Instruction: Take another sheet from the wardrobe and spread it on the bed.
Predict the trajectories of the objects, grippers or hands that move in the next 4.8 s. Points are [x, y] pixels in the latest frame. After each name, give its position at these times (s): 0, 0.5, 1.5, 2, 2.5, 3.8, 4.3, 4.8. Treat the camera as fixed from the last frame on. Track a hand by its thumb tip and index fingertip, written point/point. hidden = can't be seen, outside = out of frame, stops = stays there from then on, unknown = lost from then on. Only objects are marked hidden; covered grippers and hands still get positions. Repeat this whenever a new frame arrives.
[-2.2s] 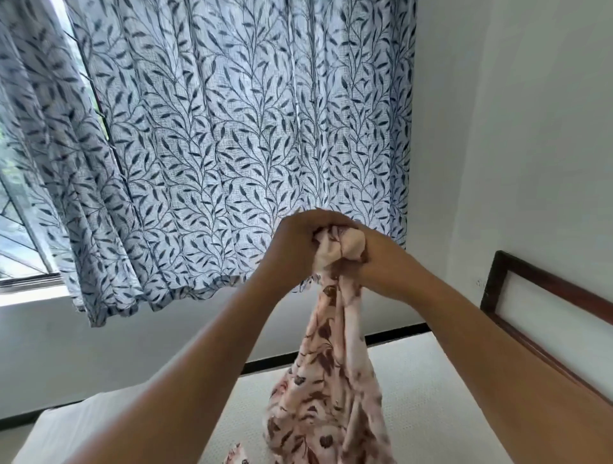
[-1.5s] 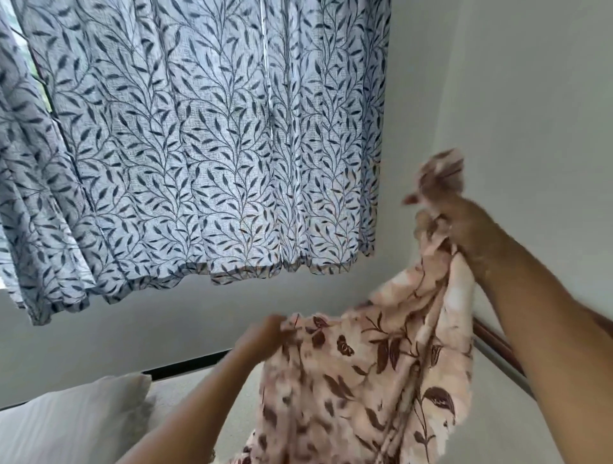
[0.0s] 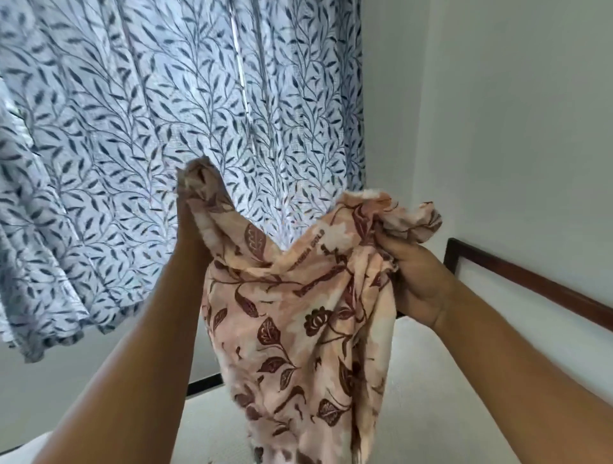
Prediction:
pink floral bedsheet: [406, 379] [422, 400] [506, 393] [503, 379] [484, 384] [464, 412] [483, 410] [495, 408]

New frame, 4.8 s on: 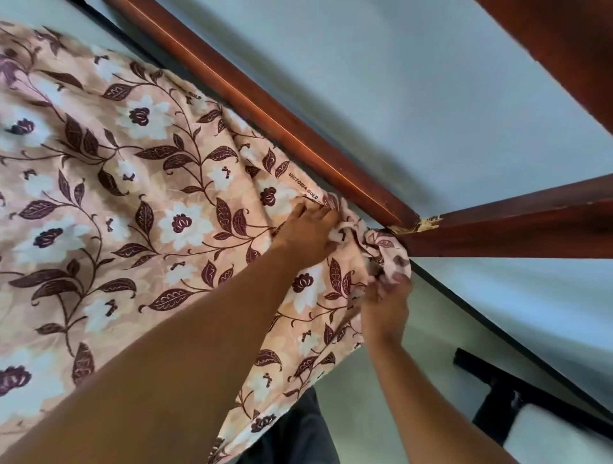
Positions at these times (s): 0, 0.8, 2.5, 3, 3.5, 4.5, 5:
pink floral bedsheet: [144, 230] [169, 219] [186, 213] [176, 232] [167, 252] [164, 246] [24, 199]
left hand: [337, 241]/[337, 213] [367, 226]/[356, 202] [373, 227]/[358, 224] unknown
right hand: [371, 282]/[392, 274] [375, 244]/[351, 245] [371, 249]/[353, 250] unknown

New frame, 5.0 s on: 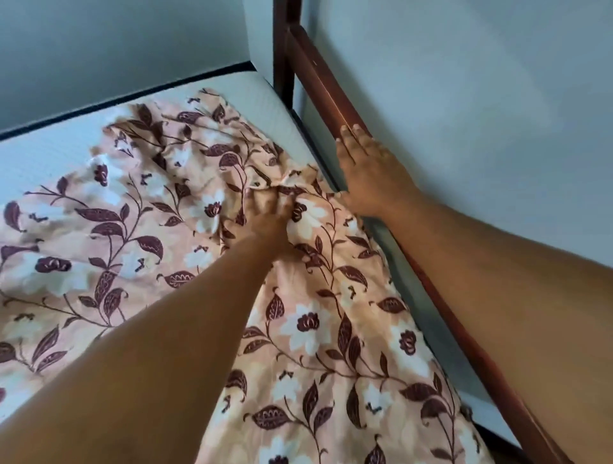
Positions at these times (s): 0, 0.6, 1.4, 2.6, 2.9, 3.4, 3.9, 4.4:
pink floral bedsheet: [182, 258] [173, 251] [249, 184] [250, 185] [243, 191] [261, 196] [243, 220] [251, 221]
left hand: [311, 259]/[293, 190] [304, 248]/[291, 189] [238, 41]/[242, 42] [213, 28]/[218, 23] [260, 69]/[246, 61] [259, 51]/[257, 55] [249, 63]/[249, 68] [291, 100]/[287, 101]
right hand: [339, 189]/[341, 134] [289, 102]/[300, 43] [291, 96]/[292, 51] [304, 87]/[294, 49] [305, 88]/[293, 54] [309, 83]/[299, 54] [306, 86]/[299, 52] [307, 90]/[295, 53]

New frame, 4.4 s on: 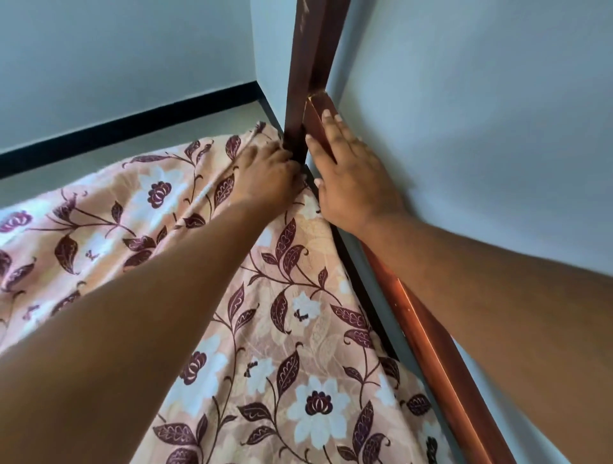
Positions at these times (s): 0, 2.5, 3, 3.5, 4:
pink floral bedsheet: [249, 325] hidden hidden [157, 270] [246, 293]

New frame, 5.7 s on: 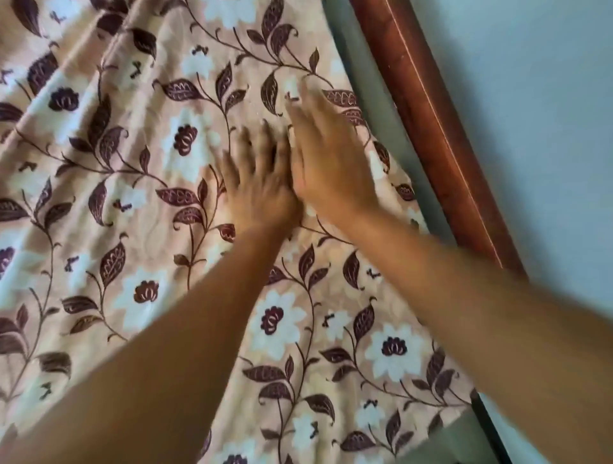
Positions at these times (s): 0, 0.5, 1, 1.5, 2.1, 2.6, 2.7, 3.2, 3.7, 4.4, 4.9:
pink floral bedsheet: [163, 239] [163, 239] [242, 293] [221, 271] [168, 264] [168, 264] [168, 264] [156, 261] [116, 295] [85, 299] [22, 330]
left hand: [300, 165]/[277, 124] [370, 441]/[357, 388] outside [375, 463]/[378, 417] [227, 416]/[181, 357] [186, 442]/[147, 351] [183, 448]/[153, 347] outside outside unknown
right hand: [302, 131]/[299, 95] [398, 385]/[429, 344] [478, 382]/[470, 384] [427, 390]/[455, 367] [257, 414]/[249, 343] [233, 408]/[221, 320] [235, 406]/[220, 317] outside outside outside unknown

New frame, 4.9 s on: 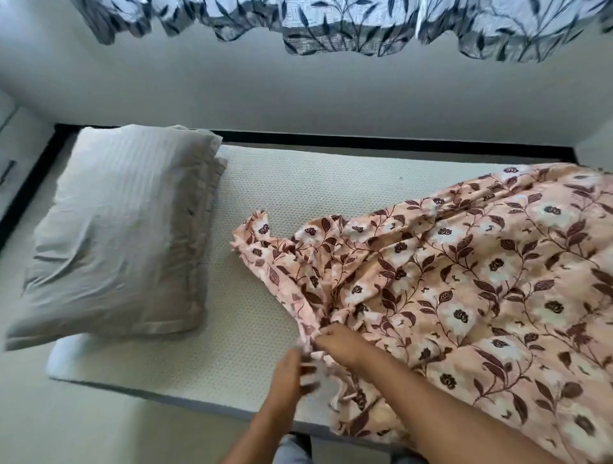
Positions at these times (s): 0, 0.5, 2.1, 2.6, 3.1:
pink floral bedsheet: [450, 292] [431, 323] [399, 338] [359, 352] [331, 330]
left hand: [305, 343]/[319, 361] [235, 278]/[254, 280] [91, 334]/[99, 333] unknown
right hand: [315, 345]/[320, 354] [250, 356]/[252, 351] [120, 309]/[139, 313] outside outside

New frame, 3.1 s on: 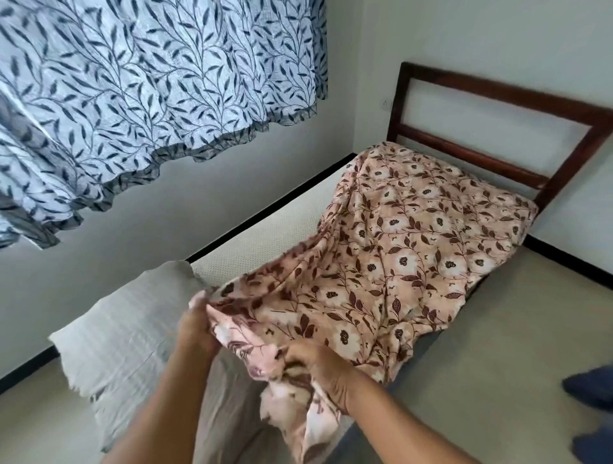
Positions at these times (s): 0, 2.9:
pink floral bedsheet: [374, 273] [188, 277]
right hand: [273, 358]/[271, 372] [161, 455]/[177, 434]

